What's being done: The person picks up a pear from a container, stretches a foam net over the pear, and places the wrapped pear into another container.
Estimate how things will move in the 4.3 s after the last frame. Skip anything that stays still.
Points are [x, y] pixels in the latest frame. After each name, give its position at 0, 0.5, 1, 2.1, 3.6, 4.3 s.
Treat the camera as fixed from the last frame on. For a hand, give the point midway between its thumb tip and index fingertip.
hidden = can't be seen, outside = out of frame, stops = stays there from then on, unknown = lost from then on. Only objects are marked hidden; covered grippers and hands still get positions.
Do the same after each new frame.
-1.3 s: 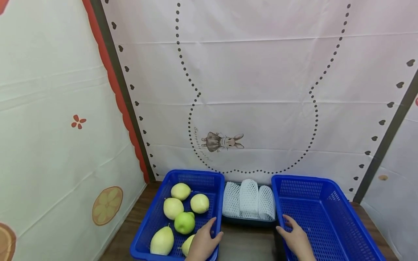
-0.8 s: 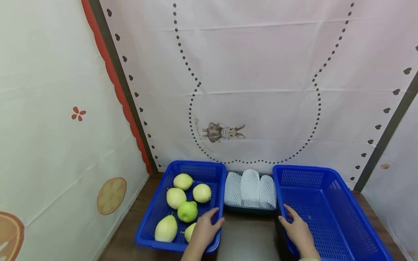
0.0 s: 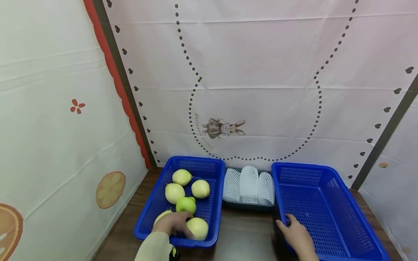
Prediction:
pale yellow pear: [197, 229] [201, 229] [201, 215] [224, 197] [252, 221] [252, 220]
left hand: [185, 227] [190, 226] [195, 212] [215, 192] [244, 218] [244, 217]

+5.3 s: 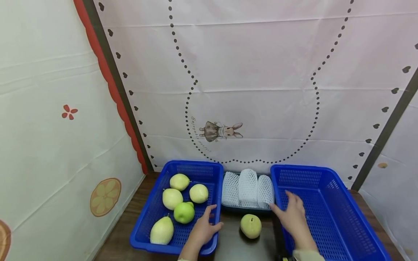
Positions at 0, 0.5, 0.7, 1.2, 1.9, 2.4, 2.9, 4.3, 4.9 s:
pale yellow pear: [251, 226] [251, 226] [251, 226] [251, 226] [251, 226] [251, 226] [251, 226] [246, 217] [241, 215]
white foam net sleeve: [248, 187] [247, 185] [247, 185] [252, 180] [235, 201] [229, 202] [211, 201] [209, 198] [217, 197]
left hand: [212, 213] [212, 213] [212, 214] [212, 212] [214, 199] [212, 193] [195, 192] [197, 192] [205, 192]
right hand: [265, 192] [238, 181] [241, 183] [251, 175] [236, 195] [230, 193] [242, 201] [242, 209] [238, 206]

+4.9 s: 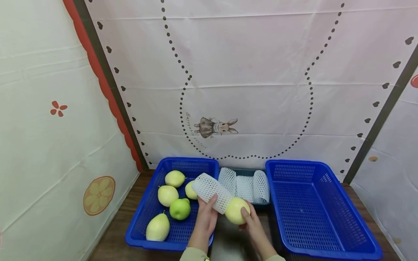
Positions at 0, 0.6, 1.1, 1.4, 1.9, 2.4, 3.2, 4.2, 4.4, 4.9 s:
pale yellow pear: [237, 211] [235, 210] [234, 208] [234, 207] [233, 206] [235, 202] [232, 202] [233, 200] stops
white foam net sleeve: [212, 193] [222, 193] [227, 195] [228, 196] [230, 195] stops
left hand: [201, 189] [212, 192] [217, 194] [218, 195] [219, 195] [225, 198] [219, 194] [223, 197] [223, 197] [220, 195]

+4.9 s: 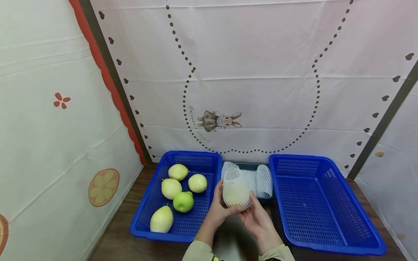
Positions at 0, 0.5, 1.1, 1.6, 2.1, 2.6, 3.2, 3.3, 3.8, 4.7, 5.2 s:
pale yellow pear: [236, 193] [236, 191] [236, 190] [235, 188] [238, 189] [256, 173] [294, 163] [295, 164] [291, 174] [287, 175] [288, 177]
white foam net sleeve: [236, 189] [236, 189] [236, 188] [235, 187] [238, 188] [256, 171] [295, 162] [296, 164] [292, 172] [288, 174] [289, 176]
right hand: [237, 190] [237, 190] [237, 192] [237, 185] [229, 186] [248, 168] [287, 159] [289, 161] [285, 172] [281, 175] [292, 173]

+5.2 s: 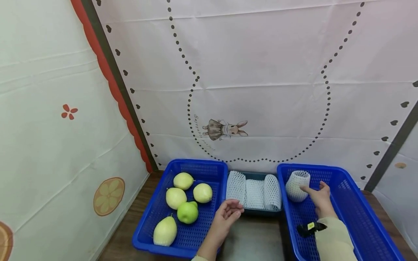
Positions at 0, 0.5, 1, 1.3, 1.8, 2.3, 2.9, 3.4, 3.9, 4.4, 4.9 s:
pale yellow pear: [165, 231] [165, 231] [165, 231] [165, 231] [170, 230] [170, 228] [174, 215] [194, 214] [212, 206] [218, 208] [227, 209]
left hand: [231, 205] [233, 207] [198, 185] [169, 203] [165, 227] [167, 221] [170, 206] [189, 203] [205, 199] [212, 200] [221, 202]
right hand: [302, 183] [281, 207] [278, 211] stops

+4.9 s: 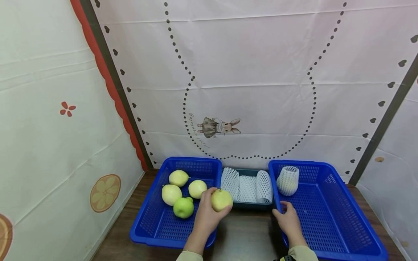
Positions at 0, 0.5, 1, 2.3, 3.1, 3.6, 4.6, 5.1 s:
pale yellow pear: [221, 201] [231, 201] [240, 203] [246, 222] stops
left hand: [216, 195] [226, 196] [234, 197] [239, 217] [240, 219] [240, 219] [208, 211] [209, 211]

